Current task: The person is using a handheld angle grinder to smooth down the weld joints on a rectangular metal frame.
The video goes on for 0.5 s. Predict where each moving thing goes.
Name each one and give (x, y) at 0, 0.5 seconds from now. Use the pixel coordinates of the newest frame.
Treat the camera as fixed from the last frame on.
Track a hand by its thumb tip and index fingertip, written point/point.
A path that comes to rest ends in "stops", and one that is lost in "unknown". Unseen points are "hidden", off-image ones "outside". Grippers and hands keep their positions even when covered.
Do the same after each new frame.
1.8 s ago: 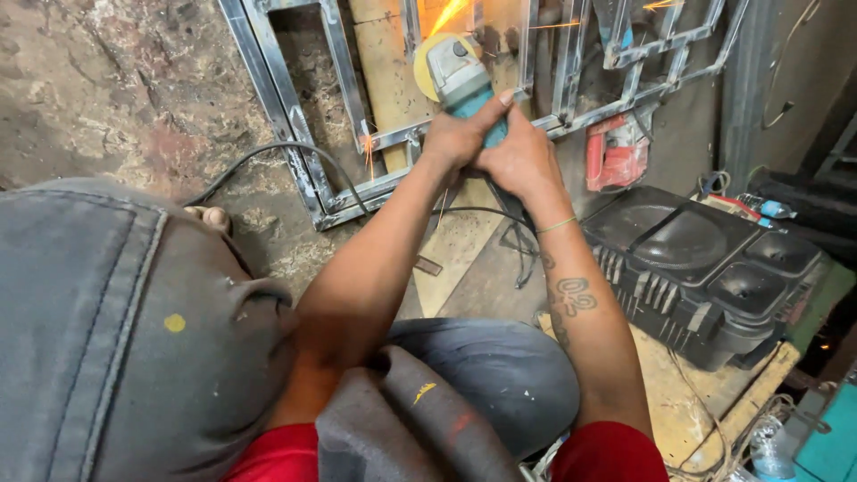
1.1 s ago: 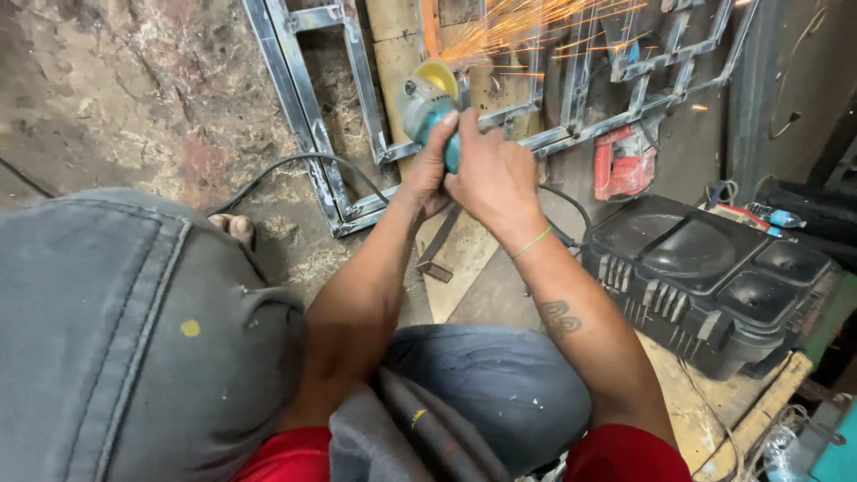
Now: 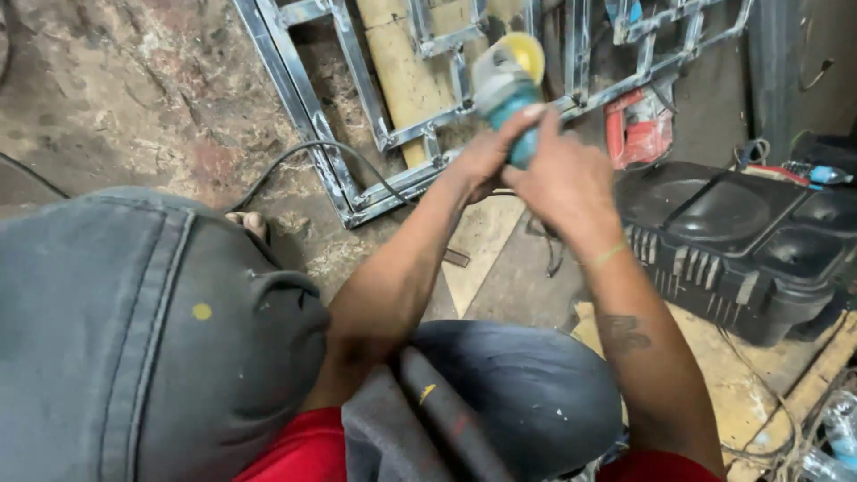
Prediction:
teal angle grinder with yellow disc: (512, 107) (548, 158)
left hand: (533, 106)/(529, 123) (583, 190)/(542, 167)
right hand: (503, 172)/(549, 116) (522, 177)/(538, 162)

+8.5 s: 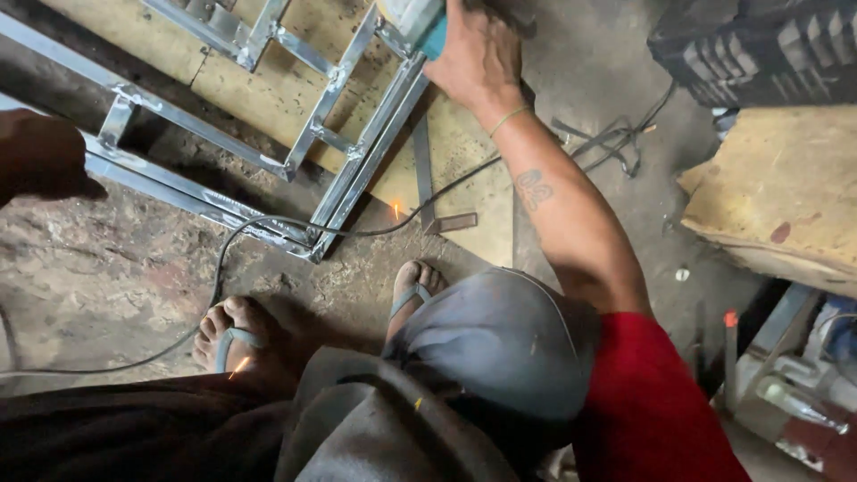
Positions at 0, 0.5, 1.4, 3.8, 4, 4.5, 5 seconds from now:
left hand: (58, 198)/(15, 182) (91, 200)/(43, 191) (81, 204)/(38, 194) unknown
right hand: (435, 53)/outside (435, 52)/(451, 7) (433, 56)/(451, 13) (431, 56)/outside (431, 44)/outside (431, 33)/(449, 17) (432, 39)/(451, 22)

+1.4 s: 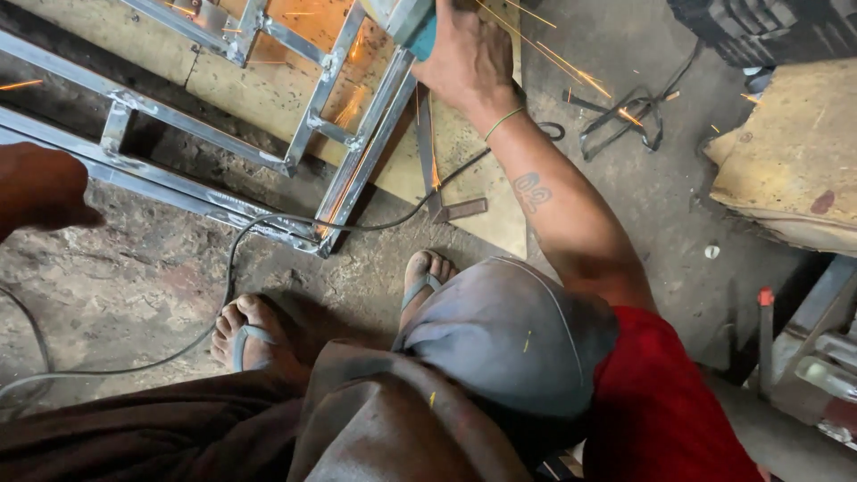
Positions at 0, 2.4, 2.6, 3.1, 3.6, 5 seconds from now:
teal angle grinder with yellow disc: (418, 29) (413, 17) (420, 10) (423, 26) stops
right hand: (423, 53)/(438, 6) (421, 53)/outside (420, 40)/outside (419, 29)/(436, 10) (421, 35)/(440, 16) (437, 39)/(445, 8)

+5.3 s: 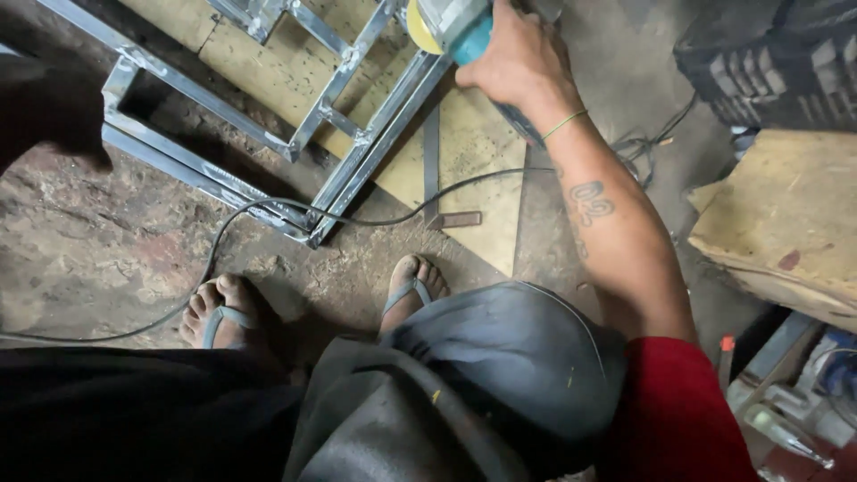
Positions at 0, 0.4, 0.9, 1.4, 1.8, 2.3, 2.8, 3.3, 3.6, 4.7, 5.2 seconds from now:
teal angle grinder with yellow disc: (470, 40) (471, 31) (488, 7) outside outside outside outside (470, 10) (464, 14) (457, 4) (459, 6)
right hand: (467, 74)/(489, 19) (464, 65)/(489, 11) (480, 52)/outside (494, 11)/outside outside outside (476, 4)/outside (496, 12)/(503, 7) (490, 14)/outside (484, 7)/outside (479, 13)/(494, 10)

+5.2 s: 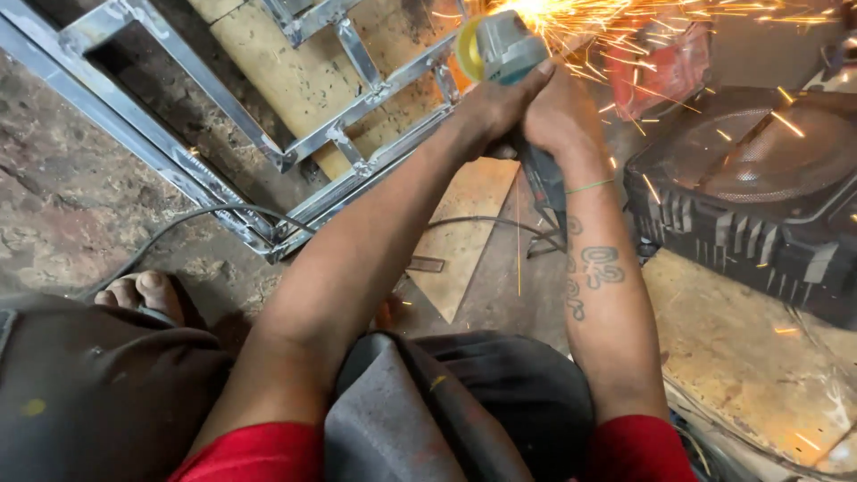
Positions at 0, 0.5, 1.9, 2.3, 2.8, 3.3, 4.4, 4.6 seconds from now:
teal angle grinder with yellow disc: (517, 72) (515, 66) (529, 80) (520, 75) (528, 69) (537, 91) (523, 124) (519, 126)
left hand: (545, 67)/(532, 116) (542, 61)/(527, 117) (553, 81)/(530, 126) (547, 73)/(530, 121) (552, 68)/(534, 123) (556, 88)/(543, 127) (547, 119)/(540, 141) (541, 120)/(533, 156)
right hand: (528, 85)/(534, 85) (529, 82)/(532, 86) (535, 93)/(542, 96) (530, 93)/(538, 92) (535, 91)/(541, 92) (549, 109)/(554, 112) (537, 133)/(543, 129) (529, 132)/(536, 128)

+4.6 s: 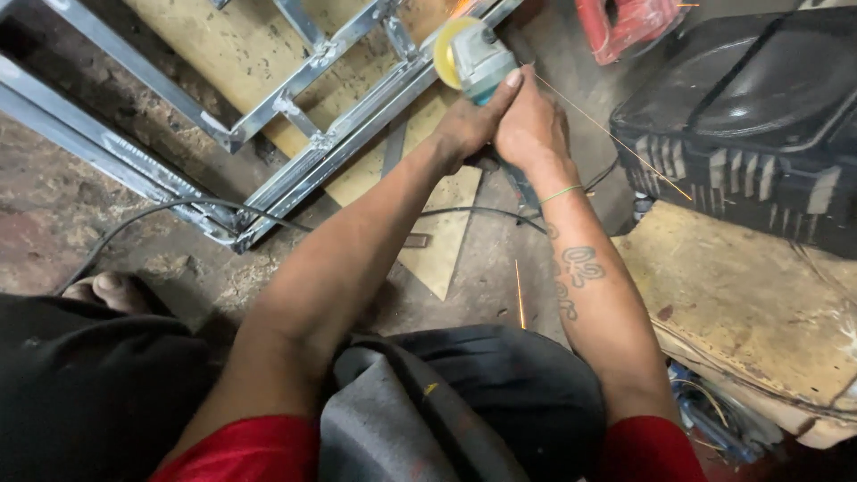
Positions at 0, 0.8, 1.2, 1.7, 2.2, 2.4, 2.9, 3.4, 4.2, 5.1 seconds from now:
teal angle grinder with yellow disc: (493, 86) (469, 89) (450, 73) (440, 49) (438, 36) (436, 35) (427, 42) (428, 36) stops
left hand: (514, 76)/(511, 118) (500, 90)/(496, 92) (474, 72)/(475, 97) (465, 48)/(468, 65) (460, 31)/(470, 37) (459, 32)/(469, 38) (450, 30)/(460, 45) (448, 31)/(462, 43) (449, 29)/(467, 72) (439, 24)/(462, 69)
right hand: (505, 92)/(513, 87) (491, 92)/(501, 68) (455, 106)/(477, 53) (453, 61)/(459, 55) (460, 49)/(464, 28) (458, 49)/(462, 26) (442, 51)/(451, 9) (456, 50)/(459, 17) (450, 55)/(457, 11) (454, 44)/(457, 21)

